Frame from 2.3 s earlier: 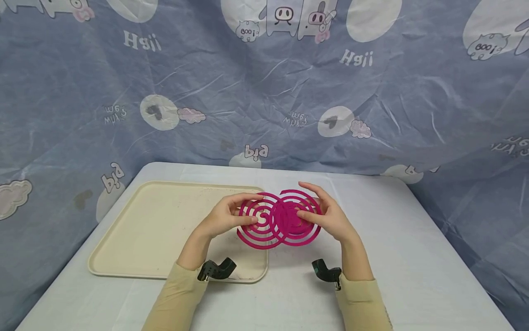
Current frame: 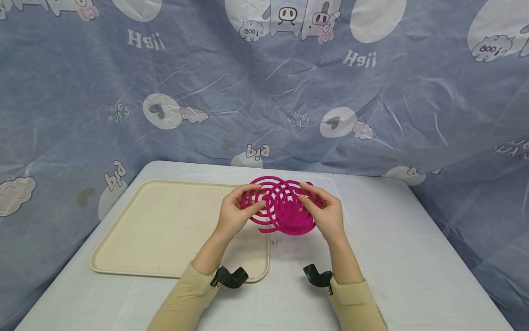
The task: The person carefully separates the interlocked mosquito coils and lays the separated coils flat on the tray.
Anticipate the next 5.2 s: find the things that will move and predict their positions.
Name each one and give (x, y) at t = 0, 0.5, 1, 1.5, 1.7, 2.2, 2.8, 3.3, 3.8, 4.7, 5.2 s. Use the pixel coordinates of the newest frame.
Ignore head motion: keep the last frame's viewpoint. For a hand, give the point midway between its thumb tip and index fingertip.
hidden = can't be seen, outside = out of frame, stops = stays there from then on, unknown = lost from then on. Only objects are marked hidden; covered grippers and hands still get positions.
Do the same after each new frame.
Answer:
pink spiral mosquito coil: (267, 203) (265, 200) (266, 220) (262, 198) (259, 210) (260, 210) (255, 216) (257, 207) (256, 195) (252, 187) (254, 213)
pink spiral mosquito coil: (298, 206) (296, 204) (294, 235) (297, 206) (295, 220) (290, 221) (288, 221) (289, 212) (293, 193) (296, 186) (295, 217)
left hand: (268, 195) (266, 195) (273, 212) (264, 193) (264, 200) (264, 200) (263, 209) (261, 197) (254, 193) (248, 186) (259, 205)
right hand: (307, 191) (307, 193) (302, 220) (311, 197) (306, 206) (304, 206) (302, 209) (305, 202) (310, 190) (317, 185) (304, 208)

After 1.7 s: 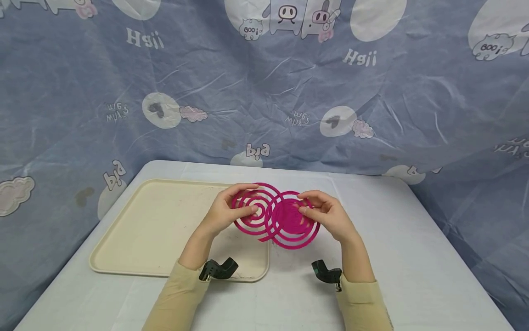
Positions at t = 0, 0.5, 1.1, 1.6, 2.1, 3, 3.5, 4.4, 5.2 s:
pink spiral mosquito coil: (259, 210) (260, 210) (255, 216) (257, 207) (256, 194) (252, 187) (254, 213) (250, 185) (232, 187)
pink spiral mosquito coil: (295, 220) (290, 221) (288, 221) (289, 212) (293, 192) (296, 186) (295, 217) (290, 188) (276, 184)
left hand: (264, 199) (264, 200) (263, 209) (261, 197) (254, 192) (248, 185) (259, 204) (249, 180) (226, 177)
right hand: (306, 206) (304, 206) (302, 208) (305, 202) (310, 190) (317, 184) (304, 208) (305, 188) (296, 191)

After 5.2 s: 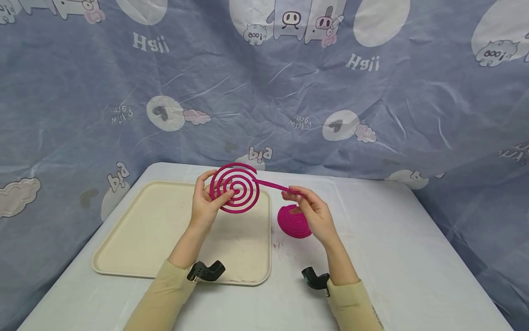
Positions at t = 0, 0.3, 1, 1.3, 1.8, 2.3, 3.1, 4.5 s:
pink spiral mosquito coil: (235, 189) (228, 192) (214, 190) (210, 192) (206, 197) (206, 198) (209, 202) (209, 202)
pink spiral mosquito coil: (279, 188) (270, 188) (252, 192) (249, 194) (247, 203) stops
left hand: (229, 180) (223, 183) (208, 182) (205, 185) (202, 189) (203, 191) (225, 183) (296, 215)
right hand: (299, 194) (291, 197) (276, 188) (272, 188) (268, 196) (268, 197) (281, 192) (317, 207)

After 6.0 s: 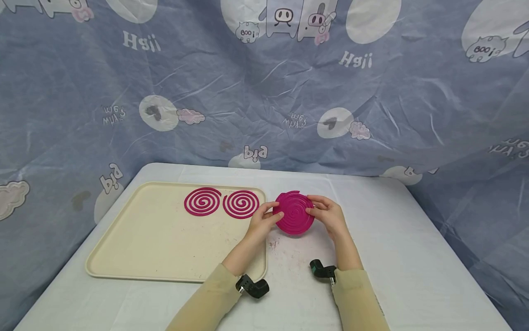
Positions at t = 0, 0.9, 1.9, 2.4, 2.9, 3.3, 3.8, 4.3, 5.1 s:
pink spiral mosquito coil: (293, 212) (277, 205) (274, 195) (274, 197) (275, 203) (275, 206) (274, 206) stops
pink spiral mosquito coil: (293, 212) (278, 205) (274, 195) (275, 197) (275, 203) (277, 206) stops
left hand: (287, 209) (271, 195) (277, 197) (278, 198) (278, 201) (280, 203) (279, 203) stops
right hand: (313, 203) (285, 200) (281, 197) (282, 198) (282, 202) stops

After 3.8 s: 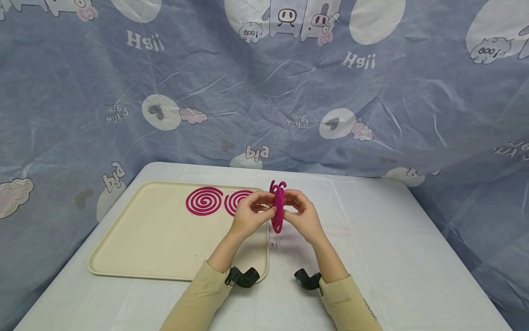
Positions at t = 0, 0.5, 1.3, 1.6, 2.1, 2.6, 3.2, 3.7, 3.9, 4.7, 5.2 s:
pink spiral mosquito coil: (276, 206) (275, 206) (273, 208) (273, 209) (272, 208) (267, 205) (266, 217) (268, 218) (268, 216) (263, 202) (264, 216)
pink spiral mosquito coil: (280, 207) (280, 207) (280, 209) (283, 210) (286, 208) (290, 205) (291, 216) (292, 215) (293, 212) (297, 202) (293, 214)
left hand: (281, 203) (281, 203) (277, 204) (273, 198) (270, 195) (265, 193) (268, 207) (270, 211) (270, 207) (264, 198) (267, 208)
right hand: (286, 202) (287, 203) (287, 203) (290, 204) (296, 197) (302, 198) (303, 213) (303, 211) (303, 208) (307, 199) (304, 213)

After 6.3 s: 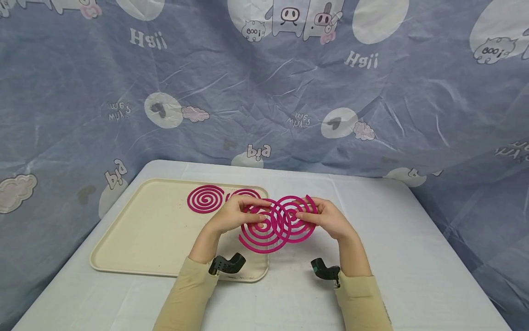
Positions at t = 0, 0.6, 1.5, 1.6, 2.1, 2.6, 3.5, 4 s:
pink spiral mosquito coil: (265, 224) (264, 200) (266, 206) (266, 202) (267, 191) (270, 212) (266, 190) (265, 211)
pink spiral mosquito coil: (294, 218) (295, 195) (296, 210) (296, 206) (297, 197) (303, 218) (298, 197) (297, 218)
left hand: (274, 213) (266, 187) (268, 196) (267, 192) (266, 184) (271, 209) (269, 188) (273, 206)
right hand: (303, 214) (306, 193) (301, 198) (302, 194) (306, 188) (304, 204) (308, 186) (300, 203)

